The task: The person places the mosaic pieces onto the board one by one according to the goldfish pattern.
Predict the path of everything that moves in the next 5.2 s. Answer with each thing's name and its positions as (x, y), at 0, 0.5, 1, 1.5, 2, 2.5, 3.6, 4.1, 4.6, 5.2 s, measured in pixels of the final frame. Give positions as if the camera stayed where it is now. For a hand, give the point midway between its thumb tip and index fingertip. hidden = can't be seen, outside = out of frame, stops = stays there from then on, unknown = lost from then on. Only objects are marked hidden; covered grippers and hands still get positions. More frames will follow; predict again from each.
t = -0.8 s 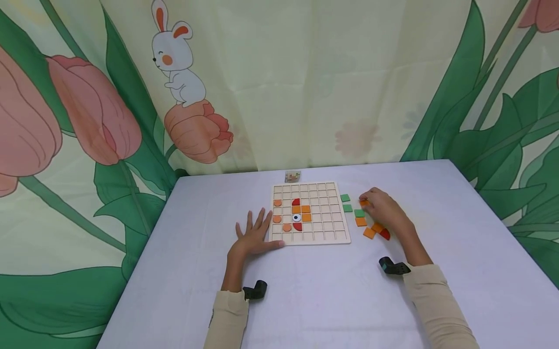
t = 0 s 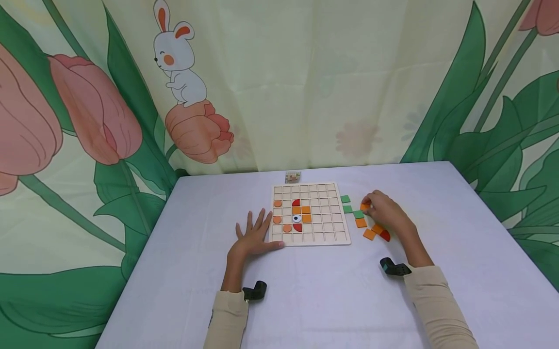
orange square tile: (365, 207) (365, 207) (360, 204) (344, 209) (325, 220) (311, 225) stops
right hand: (367, 210) (368, 210) (365, 206) (346, 212) (326, 222) (312, 228) (308, 229) (310, 229) (327, 220) (352, 221)

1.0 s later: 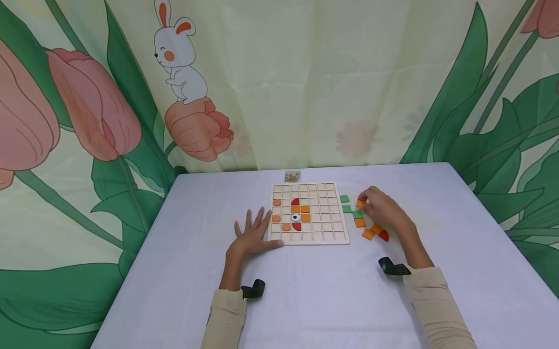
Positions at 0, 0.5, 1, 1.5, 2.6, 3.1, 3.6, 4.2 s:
orange square tile: (360, 204) (343, 208) (324, 219) (310, 225) stops
right hand: (364, 206) (345, 212) (326, 222) (311, 227) (307, 228) (309, 228) (326, 220) (352, 220)

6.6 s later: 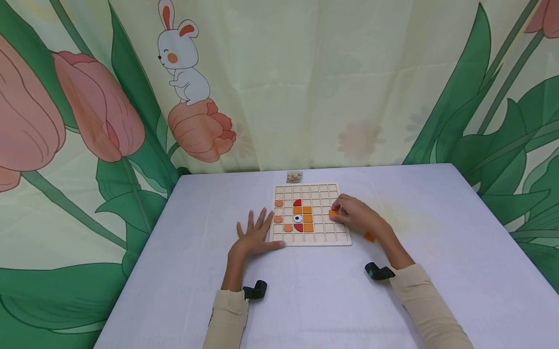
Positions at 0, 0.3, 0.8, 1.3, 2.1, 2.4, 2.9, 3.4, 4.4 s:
orange square tile: (333, 213) (325, 212) (319, 210) stops
right hand: (336, 216) (328, 215) (321, 213) (318, 211) (319, 212) (319, 212) (321, 211) (335, 213) (375, 228)

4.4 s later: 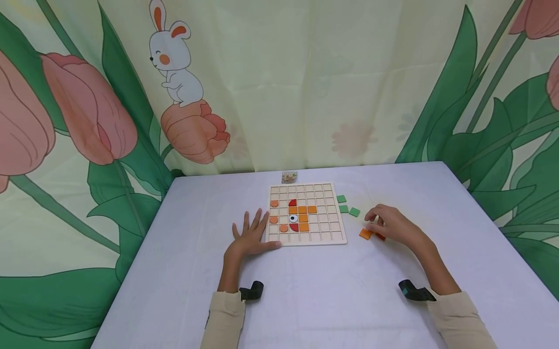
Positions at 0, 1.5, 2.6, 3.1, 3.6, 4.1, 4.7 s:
orange square tile: (373, 227) (364, 219) (323, 218) (313, 217) stops
right hand: (370, 226) (367, 222) (324, 220) (314, 219) (313, 219) (313, 220) (323, 219)

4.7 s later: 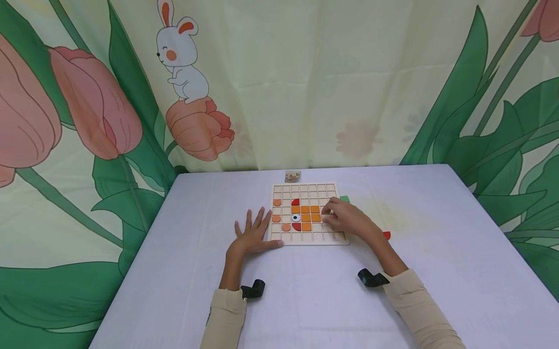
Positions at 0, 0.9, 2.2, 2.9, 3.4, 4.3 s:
orange square tile: hidden hidden (359, 225) (330, 226) (318, 226) (316, 226)
right hand: (326, 219) (358, 231) (360, 230) (330, 231) (319, 229) (317, 230)

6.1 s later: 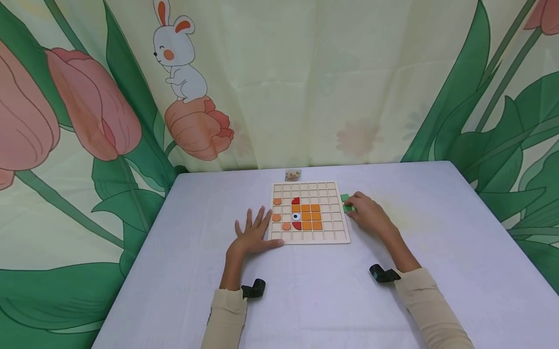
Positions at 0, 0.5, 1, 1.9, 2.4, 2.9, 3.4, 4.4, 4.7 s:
green square tile: (347, 208) (348, 208) (342, 202) (327, 194) (323, 192) stops
right hand: (350, 211) (351, 212) (345, 204) (330, 196) (326, 193) (327, 194) (337, 196) (349, 201) (350, 201)

